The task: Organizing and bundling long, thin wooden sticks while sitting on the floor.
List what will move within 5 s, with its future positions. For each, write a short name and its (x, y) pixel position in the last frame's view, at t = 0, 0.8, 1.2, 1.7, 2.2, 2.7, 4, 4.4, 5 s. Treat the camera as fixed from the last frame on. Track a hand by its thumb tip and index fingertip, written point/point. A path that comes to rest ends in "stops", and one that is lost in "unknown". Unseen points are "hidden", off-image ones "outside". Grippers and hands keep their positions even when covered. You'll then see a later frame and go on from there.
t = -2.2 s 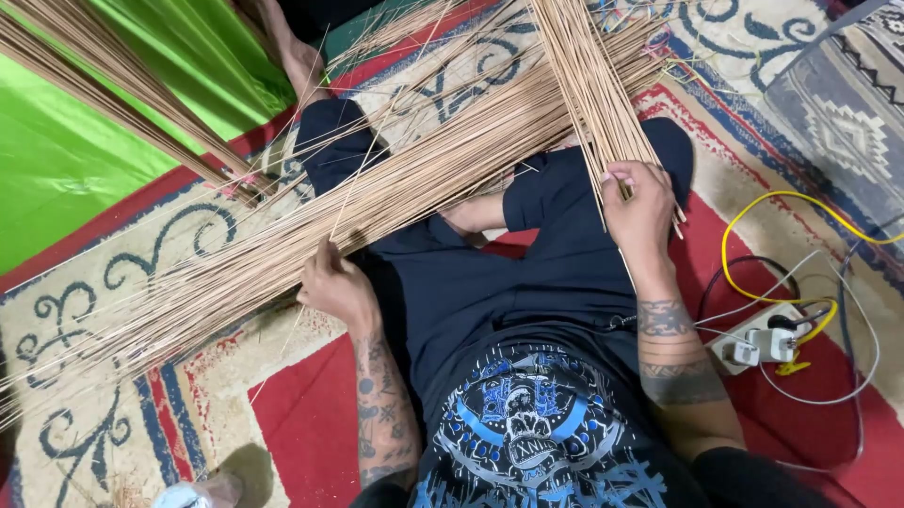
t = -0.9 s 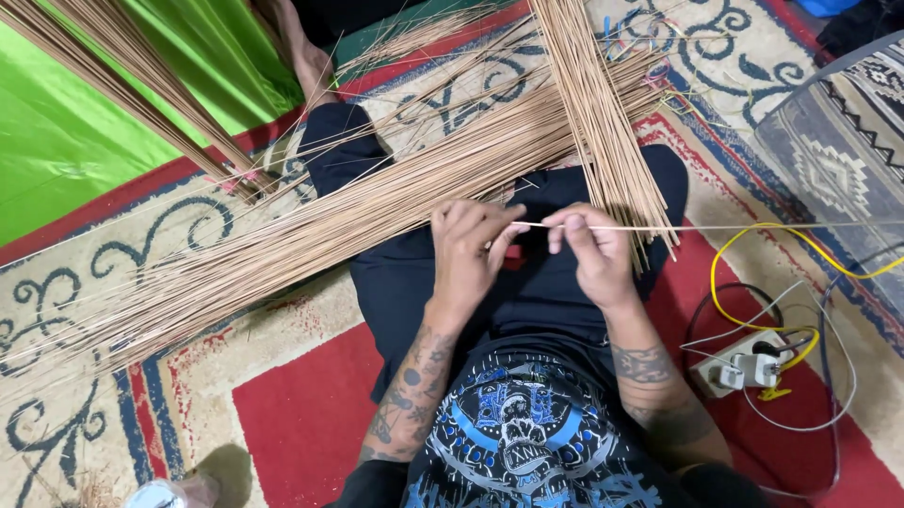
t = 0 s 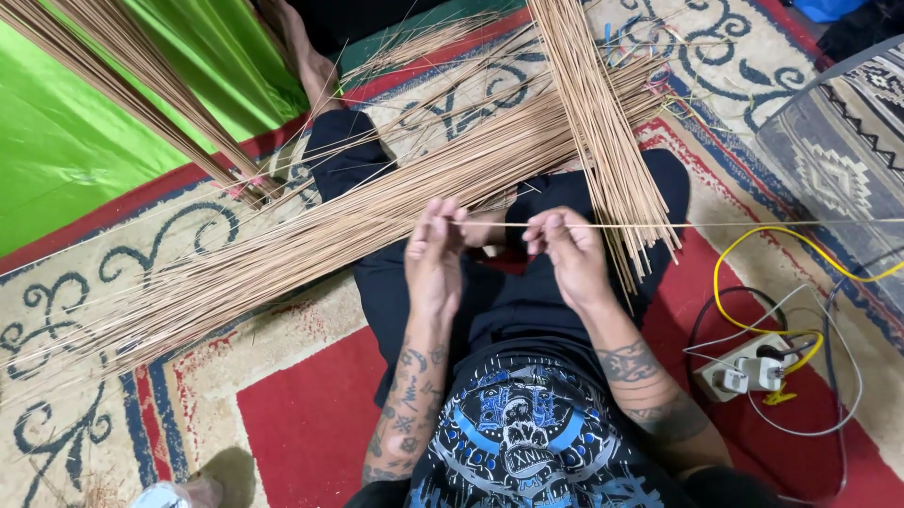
long thin wooden stick: (734, 223) (385, 253) (356, 222) (486, 194) (465, 156) (470, 219) hidden hidden hidden
left hand: (438, 218)/(436, 198) (464, 235)/(462, 225) (321, 253)/(324, 258) (302, 227)/(304, 223) (457, 257)/(462, 216) (521, 226)/(527, 213) (440, 238)/(444, 226) (421, 229)/(429, 222) (264, 232)/(268, 221)
right hand: (553, 213)/(530, 219) (548, 215)/(529, 212) (638, 186)/(668, 159) (547, 181)/(545, 172) (620, 183)/(611, 182) (579, 207)/(577, 202) (663, 191)/(657, 174) (637, 194)/(636, 177) (631, 183)/(636, 167)

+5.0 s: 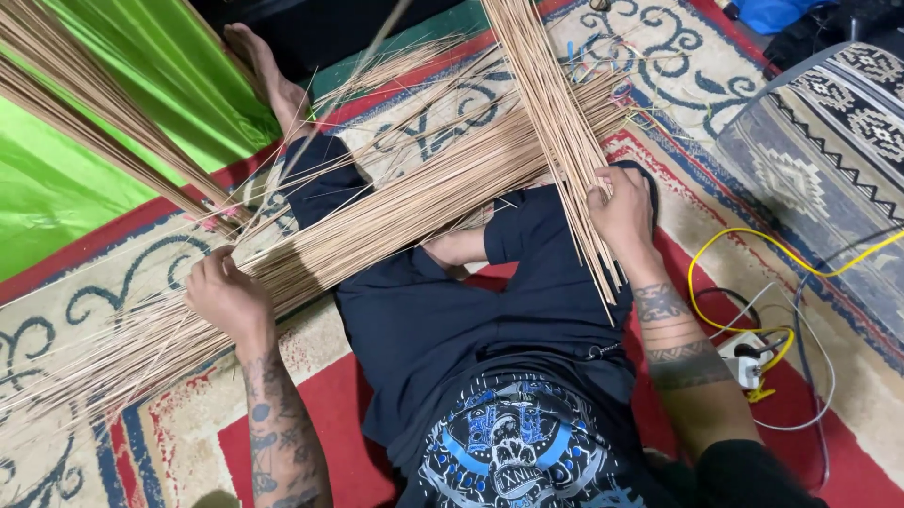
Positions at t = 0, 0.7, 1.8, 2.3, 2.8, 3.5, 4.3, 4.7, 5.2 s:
long thin wooden stick: (294, 158) (615, 195) (603, 213) (585, 208) (426, 241) (334, 276) (258, 274) (488, 100) hidden
left hand: (231, 260)/(235, 249) (487, 236)/(492, 229) (292, 271)/(287, 266) (300, 249)/(302, 234) (385, 242)/(394, 236) (428, 249)/(428, 253) (411, 239)/(412, 228) (454, 220)/(444, 200) (457, 261)/(447, 251)
right hand: (593, 192)/(597, 176) (628, 186)/(612, 180) (771, 190)/(746, 191) (656, 181)/(637, 190) (546, 216)/(543, 210) (545, 210)/(535, 209) (540, 221)/(578, 182) (532, 226)/(519, 217) (582, 215)/(581, 204)

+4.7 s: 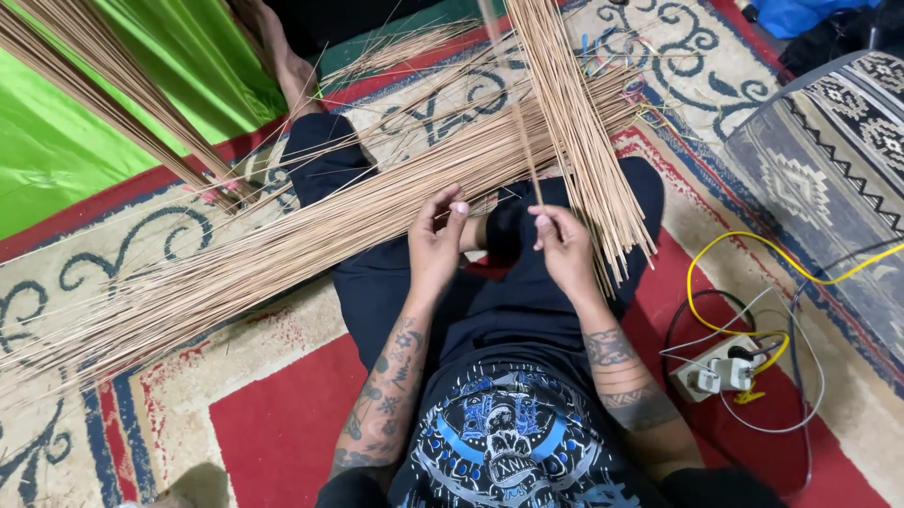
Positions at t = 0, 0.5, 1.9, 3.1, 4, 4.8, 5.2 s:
long thin wooden stick: hidden hidden hidden (369, 122) (345, 111) (438, 74) (448, 77)
left hand: (465, 206)/(457, 185) (462, 249)/(453, 237) (409, 206)/(407, 202) (322, 130)/(319, 134) (271, 141)/(265, 130) (379, 109)/(378, 105) (418, 92)/(422, 93)
right hand: (543, 218)/(531, 208) (594, 210)/(594, 198) (504, 163)/(503, 142) (413, 119)/(401, 117) (390, 95)/(388, 85) (489, 52)/(489, 51) (478, 66)/(471, 64)

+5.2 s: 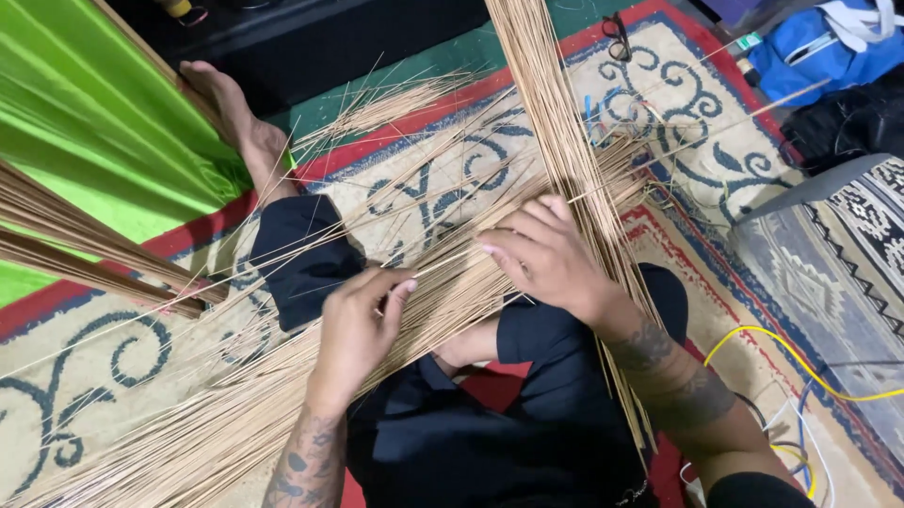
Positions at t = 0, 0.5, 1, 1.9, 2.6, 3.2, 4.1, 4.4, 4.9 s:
long thin wooden stick: (452, 260) (435, 265) (446, 268) (433, 390) (462, 400) (409, 416) hidden hidden hidden
left hand: (412, 285)/(418, 282) (251, 382)/(246, 374) (328, 393)/(285, 366) (272, 406)/(276, 383) (205, 457)/(213, 431) (309, 419)/(311, 404) (409, 380)/(399, 367) (420, 375)/(422, 355) (418, 365)/(424, 360)
right hand: (490, 243)/(481, 238) (564, 215)/(558, 212) (567, 273)/(555, 271) (572, 374)/(560, 375) (595, 399)/(582, 395) (565, 411)/(551, 401) (665, 366)/(650, 345) (653, 353)/(648, 331) (664, 331)/(658, 306)

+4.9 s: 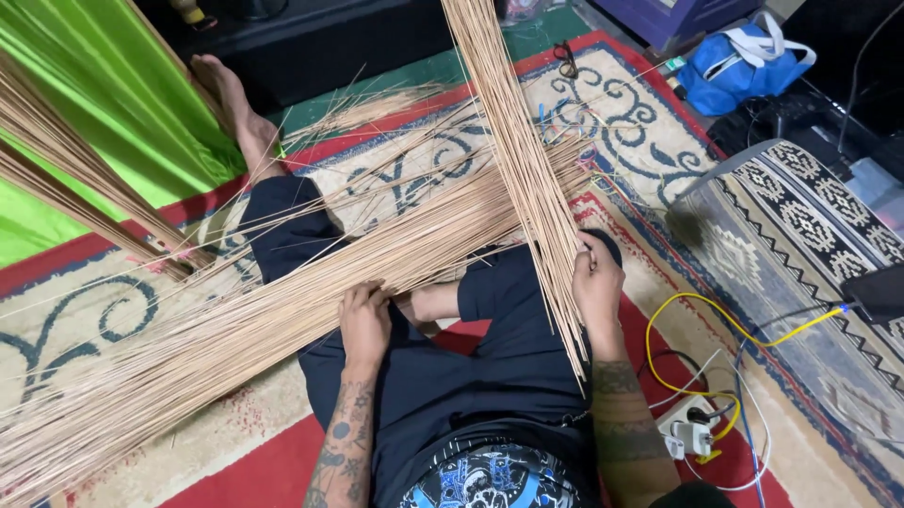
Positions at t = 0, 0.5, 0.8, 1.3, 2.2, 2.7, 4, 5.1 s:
long thin wooden stick: hidden hidden hidden hidden (230, 267) (517, 282) (600, 286) (308, 338)
left hand: (389, 303)/(394, 299) (387, 304)/(392, 298) (385, 300)/(391, 295) (360, 298)/(369, 295) (152, 366)/(156, 354) (410, 332)/(408, 332) (420, 326)/(425, 312) (244, 347)/(251, 339)
right hand: (582, 253)/(577, 236) (587, 257)/(583, 242) (578, 266)/(579, 255) (580, 273)/(582, 262) (397, 296)/(388, 276) (565, 247)/(551, 246) (480, 311)/(468, 317) (559, 283)/(559, 268)

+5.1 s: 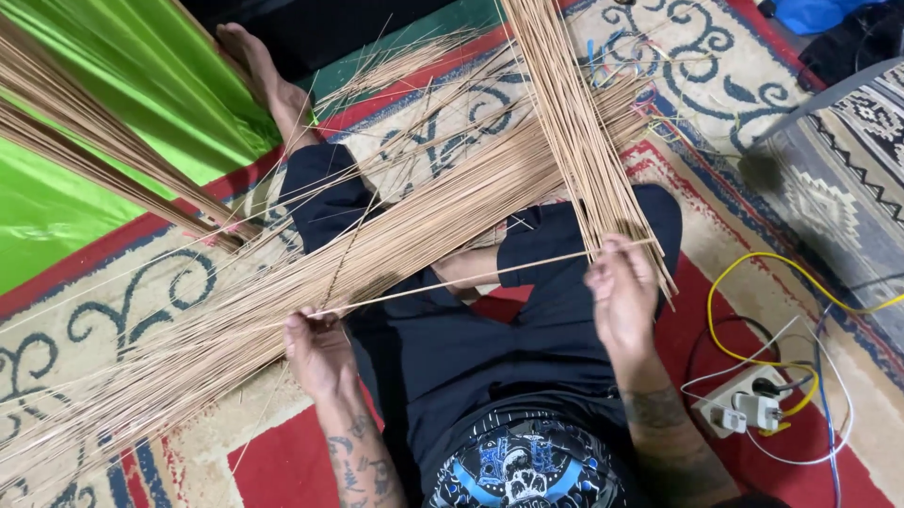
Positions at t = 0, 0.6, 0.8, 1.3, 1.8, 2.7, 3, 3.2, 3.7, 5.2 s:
small bundle of thin wooden sticks: (565, 102) (565, 102) (565, 102) (552, 98) (528, 94) (454, 79) (473, 81) (460, 82) (440, 71) (481, 77)
long thin wooden stick: (342, 309) (322, 71) outside hidden hidden hidden hidden hidden hidden hidden
left hand: (285, 317)/(291, 309) (325, 241)/(345, 225) (468, 260)/(472, 258) (565, 190)/(550, 205) (582, 193)/(572, 196) (526, 124)/(514, 127) (545, 146)/(534, 155) (531, 152)/(522, 161) (520, 176)/(525, 174) (570, 214)/(559, 214)
right hand: (606, 247)/(607, 231) (557, 250)/(538, 232) (594, 186)/(581, 173) (598, 190)/(633, 174) (561, 244)/(581, 203) (572, 298)/(606, 258) (574, 280)/(613, 241) (586, 344)/(630, 290) (552, 333)/(574, 302) (561, 242)/(572, 209)

